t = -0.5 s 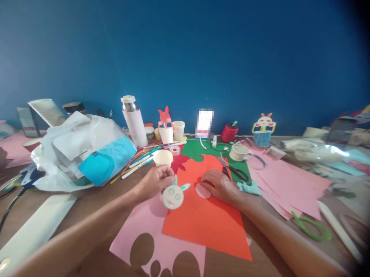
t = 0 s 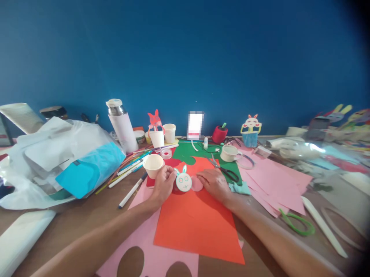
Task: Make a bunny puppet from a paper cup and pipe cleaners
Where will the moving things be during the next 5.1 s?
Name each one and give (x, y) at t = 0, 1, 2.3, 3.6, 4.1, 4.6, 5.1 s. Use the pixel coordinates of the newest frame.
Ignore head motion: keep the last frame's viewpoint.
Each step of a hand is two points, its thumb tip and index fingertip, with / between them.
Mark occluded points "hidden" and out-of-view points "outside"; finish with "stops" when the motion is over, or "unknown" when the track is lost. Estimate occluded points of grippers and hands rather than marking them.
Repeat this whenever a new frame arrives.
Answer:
white paper bunny face: (184, 182) (190, 174) (190, 174) (185, 168) stops
orange paper circle: hidden hidden hidden (192, 210) (191, 203) (196, 192) (196, 189)
left hand: (178, 170)/(174, 172) (185, 174)/(185, 180) (185, 174)/(185, 182) (181, 171)/(181, 176) stops
right hand: (199, 176)/(196, 176) (198, 174)/(198, 182) (200, 174)/(200, 181) (194, 233)/(190, 218) (194, 219)/(189, 207) (197, 199)/(193, 191) (197, 207)/(193, 190)

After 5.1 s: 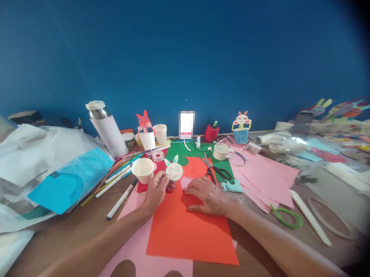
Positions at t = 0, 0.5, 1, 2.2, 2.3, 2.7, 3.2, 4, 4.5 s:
white paper bunny face: (174, 172) (172, 171) (173, 171) (176, 173) (176, 172) (177, 174) (178, 177) (181, 178) (186, 172)
orange paper circle: (189, 192) (195, 183) (200, 178) (199, 178) hidden hidden hidden hidden hidden
left hand: (170, 175)/(171, 179) (169, 174)/(170, 178) (170, 175)/(171, 178) (172, 175)/(174, 177) (172, 176)/(174, 178) (172, 176)/(173, 180) (174, 179)/(174, 183) (177, 180)/(177, 184) (174, 181)/(175, 186)
right hand: (189, 212)/(185, 194) (198, 180)/(196, 177) (203, 172)/(199, 170) (193, 187)/(194, 171) (193, 187)/(194, 170) (193, 186)/(193, 170) (193, 185)/(191, 171) (191, 179)/(190, 183) (195, 173)/(194, 177)

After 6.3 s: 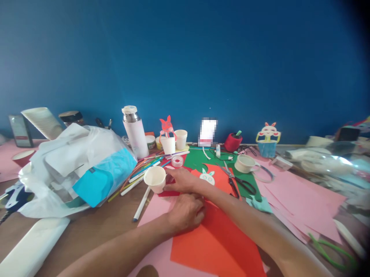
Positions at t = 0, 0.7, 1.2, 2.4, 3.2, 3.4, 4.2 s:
pink pipe cleaner: hidden hidden (146, 159) (171, 160) (188, 195) (188, 197) (186, 207)
left hand: (201, 210)/(201, 212) (204, 211)/(201, 213) (204, 210)/(201, 212) (199, 200)/(204, 202) (186, 177)/(190, 184) (188, 178)/(190, 184) (190, 179)/(192, 181)
right hand: (164, 190)/(163, 177) (162, 166)/(158, 168) (153, 154)/(153, 156) (180, 165)/(178, 165) (193, 199)/(192, 197) (191, 176)/(192, 182) (145, 163)/(147, 163)

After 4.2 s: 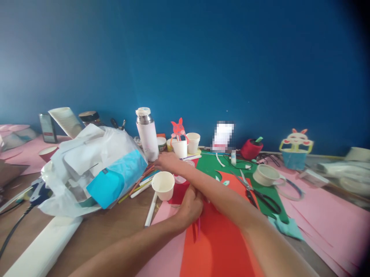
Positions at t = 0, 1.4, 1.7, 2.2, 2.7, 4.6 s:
pink pipe cleaner: (198, 219) (194, 208) (194, 208) (195, 211) (194, 215) (208, 222)
orange pipe cleaner with bent end: (149, 170) (200, 200) (199, 207) (201, 211) (203, 217) (213, 225)
straight orange pipe cleaner: hidden hidden hidden hidden (149, 170) (211, 209)
left hand: (204, 188)/(206, 191) (197, 184)/(197, 180) (197, 184)/(198, 182) (198, 184)/(196, 183) (199, 183)/(200, 185) (209, 191)/(211, 190)
right hand: (156, 166)/(158, 166) (219, 215)/(220, 223) (217, 214)/(221, 224) (171, 166)/(171, 167) (153, 167)/(151, 168) (214, 222)/(207, 218)

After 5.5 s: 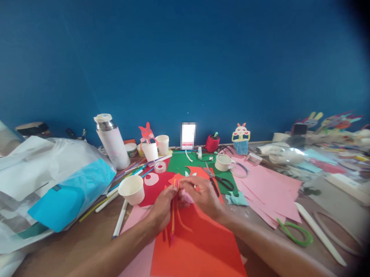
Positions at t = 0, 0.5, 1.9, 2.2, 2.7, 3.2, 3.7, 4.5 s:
pink pipe cleaner: (173, 214) (177, 219) (176, 223) (177, 223) (179, 223) (181, 224) (187, 228) (186, 226)
orange pipe cleaner with bent end: (179, 214) (181, 221) (180, 224) (184, 221) (184, 227) (187, 228) (190, 231) (190, 232)
straight orange pipe cleaner: (173, 211) (175, 217) (171, 219) (172, 219) (173, 218) (175, 219) (179, 221) (179, 221)
left hand: (180, 188)/(183, 190) (184, 192)/(187, 196) (183, 193)/(189, 201) (184, 193)/(191, 202) (185, 194)/(192, 209) (185, 196)/(195, 202) (185, 197)/(197, 198) (186, 198)/(195, 204)
right hand: (186, 185)/(179, 185) (182, 187)/(176, 189) (184, 186)/(189, 197) (184, 189)/(185, 201) (183, 189)/(179, 197) (184, 190)/(184, 198) (184, 191)/(180, 198) (184, 192)/(182, 203)

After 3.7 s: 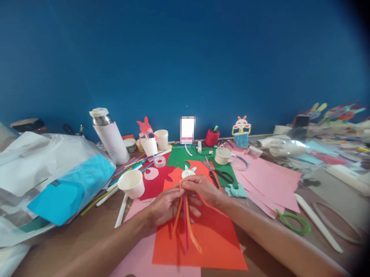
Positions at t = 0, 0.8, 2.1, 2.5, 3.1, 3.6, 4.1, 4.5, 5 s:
pink pipe cleaner: (186, 219) (186, 218) (185, 217) (184, 215) (177, 197) (178, 200) stops
orange pipe cleaner with bent end: (189, 222) (189, 223) (188, 218) (183, 214) (179, 200) (181, 200) (184, 203) (185, 203) (182, 200)
straight orange pipe cleaner: (178, 213) (178, 213) (178, 213) (178, 210) (171, 202) (172, 202) (175, 205) (175, 205) (172, 201)
left hand: (184, 190)/(196, 191) (185, 191)/(194, 196) (186, 189)/(193, 194) (184, 187)/(188, 191) (174, 181)/(175, 181) (175, 181)/(177, 182) (179, 182)/(180, 184) (180, 183)/(183, 184) (175, 180)/(176, 181)
right hand: (183, 184)/(179, 191) (183, 185)/(181, 196) (183, 183)/(180, 190) (183, 180)/(179, 182) (179, 205)/(183, 202) (183, 203)/(191, 208) (178, 204)/(177, 209) (177, 205)/(174, 208) (179, 196)/(184, 202)

